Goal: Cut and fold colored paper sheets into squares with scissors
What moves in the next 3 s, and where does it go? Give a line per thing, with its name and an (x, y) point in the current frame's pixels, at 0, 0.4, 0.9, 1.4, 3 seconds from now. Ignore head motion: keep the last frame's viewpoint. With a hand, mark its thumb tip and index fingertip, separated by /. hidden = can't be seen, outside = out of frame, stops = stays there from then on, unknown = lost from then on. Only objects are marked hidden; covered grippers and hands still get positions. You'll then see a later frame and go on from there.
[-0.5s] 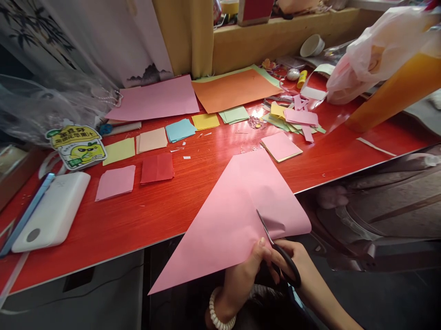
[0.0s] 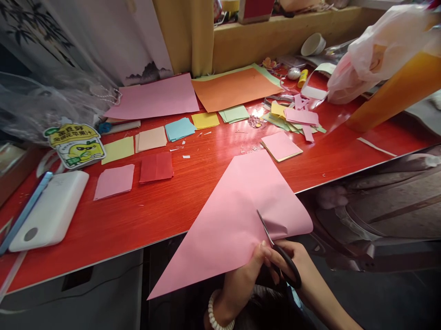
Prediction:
pink paper folded into a triangle: (220, 233) (221, 234) (223, 237) (223, 241) (221, 251)
left hand: (265, 241)/(273, 270) (265, 244)/(275, 280) (268, 251)/(277, 282) (269, 253)/(276, 278) (274, 259)/(277, 286)
right hand: (256, 249)/(269, 267) (257, 248)/(274, 270) (257, 249)/(276, 273) (257, 246)/(277, 271) (259, 245)/(268, 247)

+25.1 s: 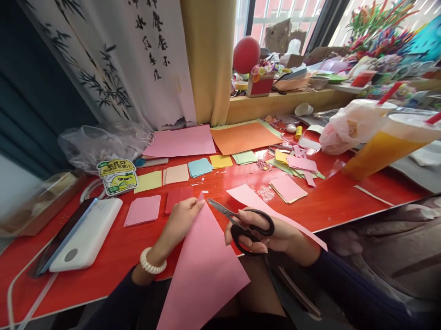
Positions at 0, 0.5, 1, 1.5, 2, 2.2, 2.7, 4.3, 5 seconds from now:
black-handled scissors: (238, 221) (239, 247) (251, 253) (260, 179) (232, 170) stops
pink paper folded into a triangle: (203, 270) (213, 252) (244, 235) (244, 235) (244, 235) (244, 235) (244, 235) (244, 232) (251, 227)
long pink paper strip: (276, 214) (276, 214) (281, 198) (171, 174) (186, 180) (183, 181) (212, 187) (174, 177) (174, 177)
left hand: (205, 201)/(199, 214) (233, 192)/(239, 182) (237, 172)/(253, 177) (145, 172)/(151, 156) (161, 169)/(174, 159) (150, 177)/(177, 161) (201, 189)/(205, 180) (190, 226)/(192, 206) (219, 256)/(222, 234)
right hand: (233, 212)/(226, 250) (249, 271)/(247, 272) (267, 275)/(250, 272) (256, 186)/(254, 169) (228, 169)/(226, 166) (218, 167)/(212, 168) (222, 200)/(223, 208) (279, 267)/(270, 272) (281, 240)/(274, 263)

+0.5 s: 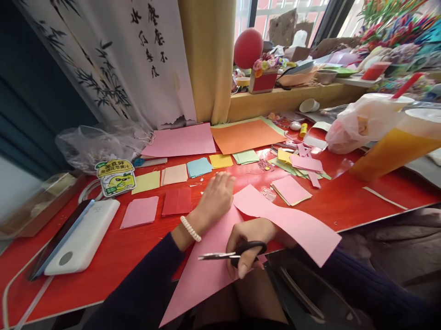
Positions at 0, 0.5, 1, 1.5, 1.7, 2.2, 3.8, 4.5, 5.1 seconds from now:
black-handled scissors: (236, 255) (249, 262) (260, 180) (232, 171) (230, 175) stops
pink paper folded into a triangle: (207, 261) (238, 249) (238, 249) (238, 249) (238, 249) (238, 249) (241, 240) (248, 236) (231, 240)
long pink paper strip: (289, 220) (280, 205) (158, 181) (173, 187) (175, 186) (207, 191) (169, 179) stops
left hand: (232, 194)/(238, 184) (235, 175)/(252, 179) (134, 177)/(139, 160) (150, 173)/(162, 163) (141, 182)/(169, 164) (195, 194)/(201, 183) (185, 231)/(188, 210) (216, 263)/(219, 240) (196, 242)/(192, 246)
right hand: (245, 284)/(244, 283) (265, 289)/(248, 282) (256, 188)/(254, 170) (227, 170)/(225, 167) (216, 169)/(209, 170) (218, 205)/(220, 213) (280, 276)/(270, 281) (282, 247)/(275, 271) (278, 250)/(278, 270)

